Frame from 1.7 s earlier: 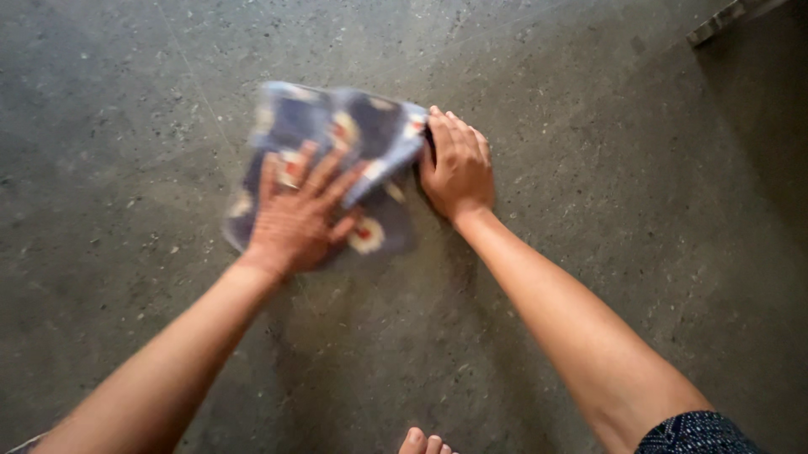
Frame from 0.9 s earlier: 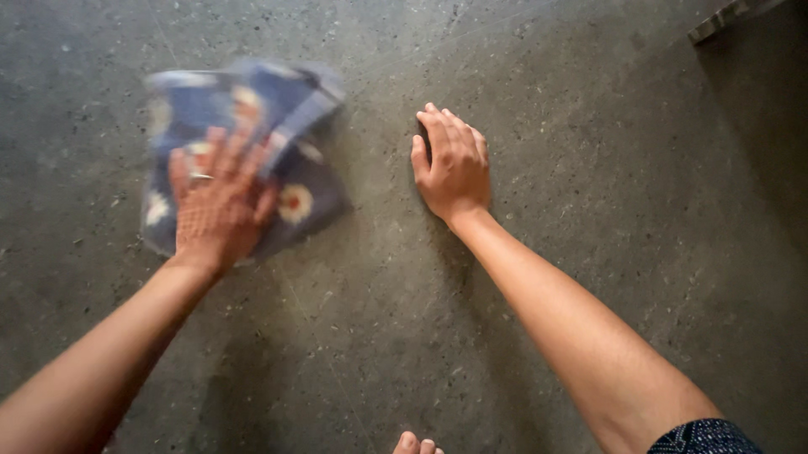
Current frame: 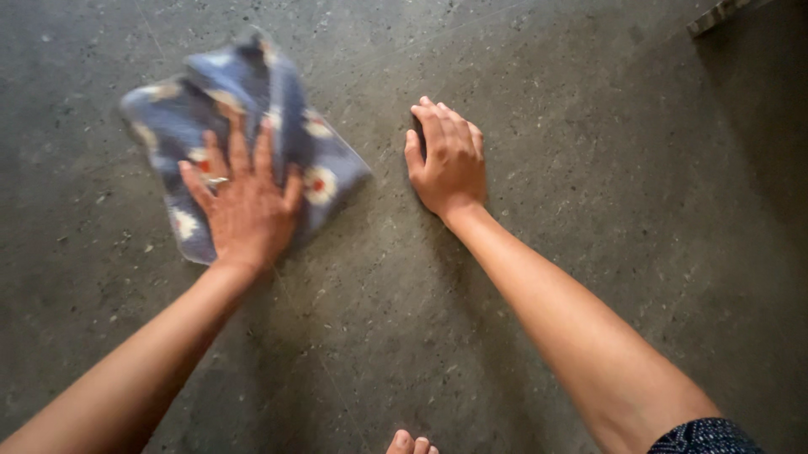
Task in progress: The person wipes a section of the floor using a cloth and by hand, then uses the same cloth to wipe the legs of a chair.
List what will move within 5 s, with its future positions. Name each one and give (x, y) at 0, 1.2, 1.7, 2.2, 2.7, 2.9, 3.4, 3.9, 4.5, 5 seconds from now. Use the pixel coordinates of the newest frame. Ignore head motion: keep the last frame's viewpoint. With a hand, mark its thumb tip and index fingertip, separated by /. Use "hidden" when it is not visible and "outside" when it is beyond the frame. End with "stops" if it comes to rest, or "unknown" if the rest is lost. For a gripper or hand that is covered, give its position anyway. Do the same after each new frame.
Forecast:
blue cloth with daisy print: (240, 151) (359, 159) (463, 118) (353, 89) (266, 26) (248, 36) (435, 86) (379, 135) (227, 119) (383, 190)
left hand: (300, 175)/(265, 123) (391, 170)/(359, 114) (141, 108)/(88, 53) (100, 111)/(87, 70) (34, 95)/outside (45, 96)/outside (92, 109)/(52, 70) (371, 118)/(363, 77) (289, 129)/(242, 92) (407, 243)/(417, 186)
right hand: (412, 134)/(418, 109) (410, 129)/(415, 101) (409, 121)/(426, 79) (294, 95)/(313, 49) (201, 55)/(191, 19) (178, 70)/(177, 5) (379, 102)/(385, 61) (357, 153)/(357, 99) (478, 128)/(498, 95) (475, 133)/(496, 97)

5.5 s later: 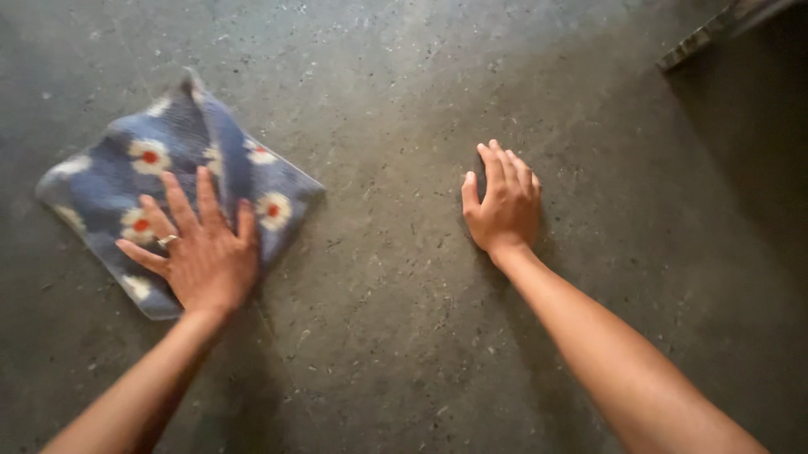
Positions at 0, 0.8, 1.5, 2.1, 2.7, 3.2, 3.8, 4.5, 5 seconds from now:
blue cloth with daisy print: (177, 199) (273, 182) (393, 213) (398, 209) (409, 204) (452, 178) (338, 186) (275, 196) (253, 181)
left hand: (254, 208)/(207, 168) (312, 223)/(299, 171) (422, 259)/(412, 202) (198, 203)/(166, 166) (165, 203)/(128, 166) (167, 204)/(129, 169) (166, 205)/(131, 168) (259, 173)/(240, 139) (296, 204)/(270, 159)
right hand: (471, 177)/(484, 146) (476, 177)/(488, 146) (473, 180)/(491, 144) (390, 165)/(412, 128) (366, 216)/(353, 182) (424, 149)/(439, 134) (302, 201)/(296, 177) (278, 186)/(265, 165) (372, 173)/(380, 141)

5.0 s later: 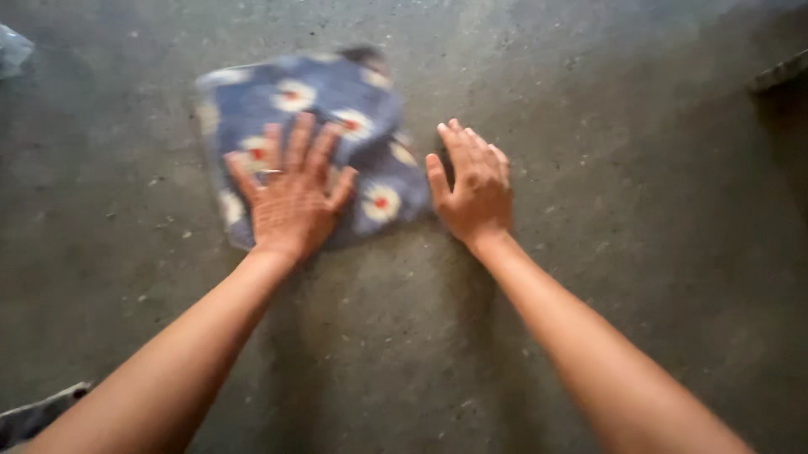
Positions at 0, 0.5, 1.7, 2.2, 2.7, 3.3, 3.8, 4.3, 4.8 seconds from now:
blue cloth with daisy print: (313, 149) (326, 181) (280, 158) (323, 160) (315, 131) (555, 215) (704, 260) (577, 175) (534, 102)
left hand: (352, 178)/(333, 129) (336, 228)/(360, 177) (330, 187)/(302, 136) (341, 189)/(329, 138) (237, 106)/(218, 54) (359, 172)/(353, 119) (464, 158)/(468, 92) (383, 138)/(376, 68) (228, 91)/(185, 32)
right hand: (433, 159)/(446, 127) (429, 164)/(442, 134) (432, 167)/(439, 133) (424, 158)/(442, 131) (267, 161)/(277, 118) (506, 204)/(533, 177) (644, 236)/(693, 220) (519, 181)/(563, 151) (482, 109)/(514, 76)

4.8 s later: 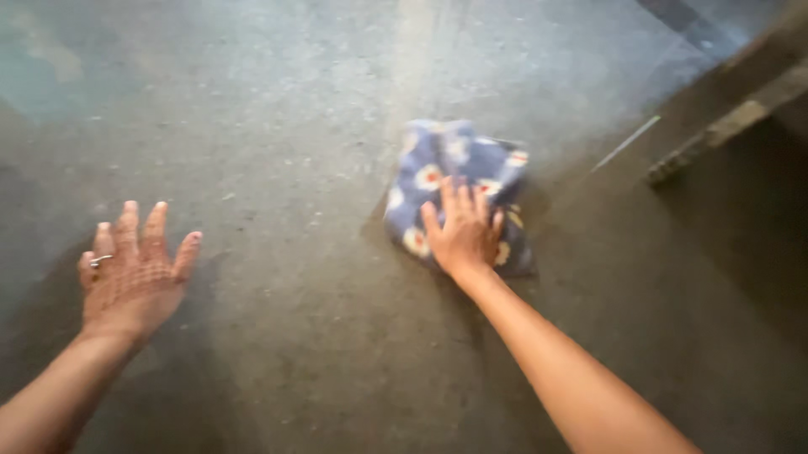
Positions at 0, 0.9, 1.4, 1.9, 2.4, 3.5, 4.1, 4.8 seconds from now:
blue cloth with daisy print: (458, 198) (246, 274) (381, 321) (211, 293) (327, 307) (292, 309) (339, 328) (344, 301)
left hand: (197, 242)/(157, 203) (318, 275)/(290, 231) (422, 367)/(433, 314) (288, 283)/(258, 246) (376, 328)/(373, 282) (341, 314)/(331, 275) (375, 365)/(394, 323) (385, 336)/(396, 292)
right hand: (417, 212)/(438, 182) (372, 236)/(376, 211) (450, 245)/(468, 224) (448, 279)/(471, 247) (454, 285)/(473, 257) (464, 288)/(480, 260) stops

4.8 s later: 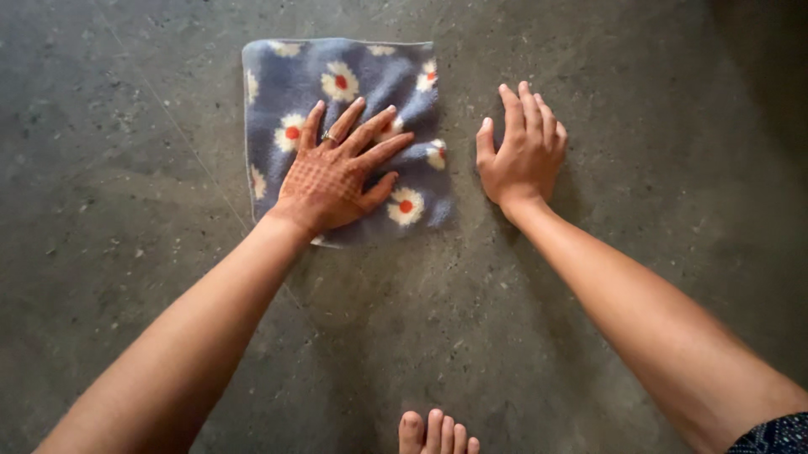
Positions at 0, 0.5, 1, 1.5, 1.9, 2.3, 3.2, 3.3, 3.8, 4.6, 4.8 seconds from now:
blue cloth with daisy print: (346, 139) (358, 152) (286, 126) (323, 127) (378, 144) (386, 148) (353, 172) (386, 148) (353, 167) (227, 157) (282, 177)
left hand: (394, 176)/(404, 128) (403, 193)/(413, 142) (347, 128)/(321, 87) (390, 154)/(387, 99) (383, 136)/(408, 102) (234, 118)/(192, 69) (233, 129)/(199, 83) (232, 130)/(199, 85) (213, 118)/(194, 84) (258, 114)/(197, 82) (342, 182)/(324, 118)
right hand: (488, 124)/(507, 89) (493, 126)/(511, 91) (494, 125)/(513, 92) (497, 125)/(517, 93) (421, 56)/(426, 50) (341, 122)/(349, 71) (311, 161)/(297, 119) (353, 127)/(353, 87) (325, 134)/(344, 93) (427, 103)/(445, 76) (424, 102)/(443, 73)

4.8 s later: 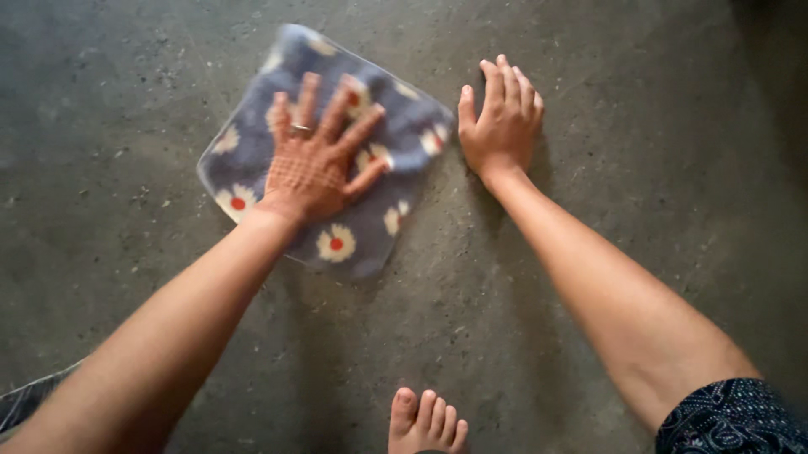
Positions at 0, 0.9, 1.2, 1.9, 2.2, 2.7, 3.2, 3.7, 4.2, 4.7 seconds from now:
blue cloth with daisy print: (326, 151) (319, 149) (325, 131) (336, 162) (317, 142) (318, 142) (340, 158) (399, 160) (436, 135) (347, 185)
left hand: (381, 162)/(370, 98) (369, 147)/(353, 91) (370, 140)/(375, 87) (382, 171)/(393, 124) (367, 136)/(351, 83) (358, 122)/(331, 76) (356, 134)/(308, 105) (369, 124)/(358, 89) (246, 135)/(225, 94) (249, 134)/(229, 93)
right hand: (467, 91)/(488, 63) (468, 88)/(487, 58) (468, 88)/(487, 57) (471, 89)/(489, 58) (469, 94)/(488, 63) (467, 95)/(486, 65) (469, 94)/(489, 65) (450, 51)/(453, 31) (399, 120)/(393, 79) (291, 194)/(286, 143)

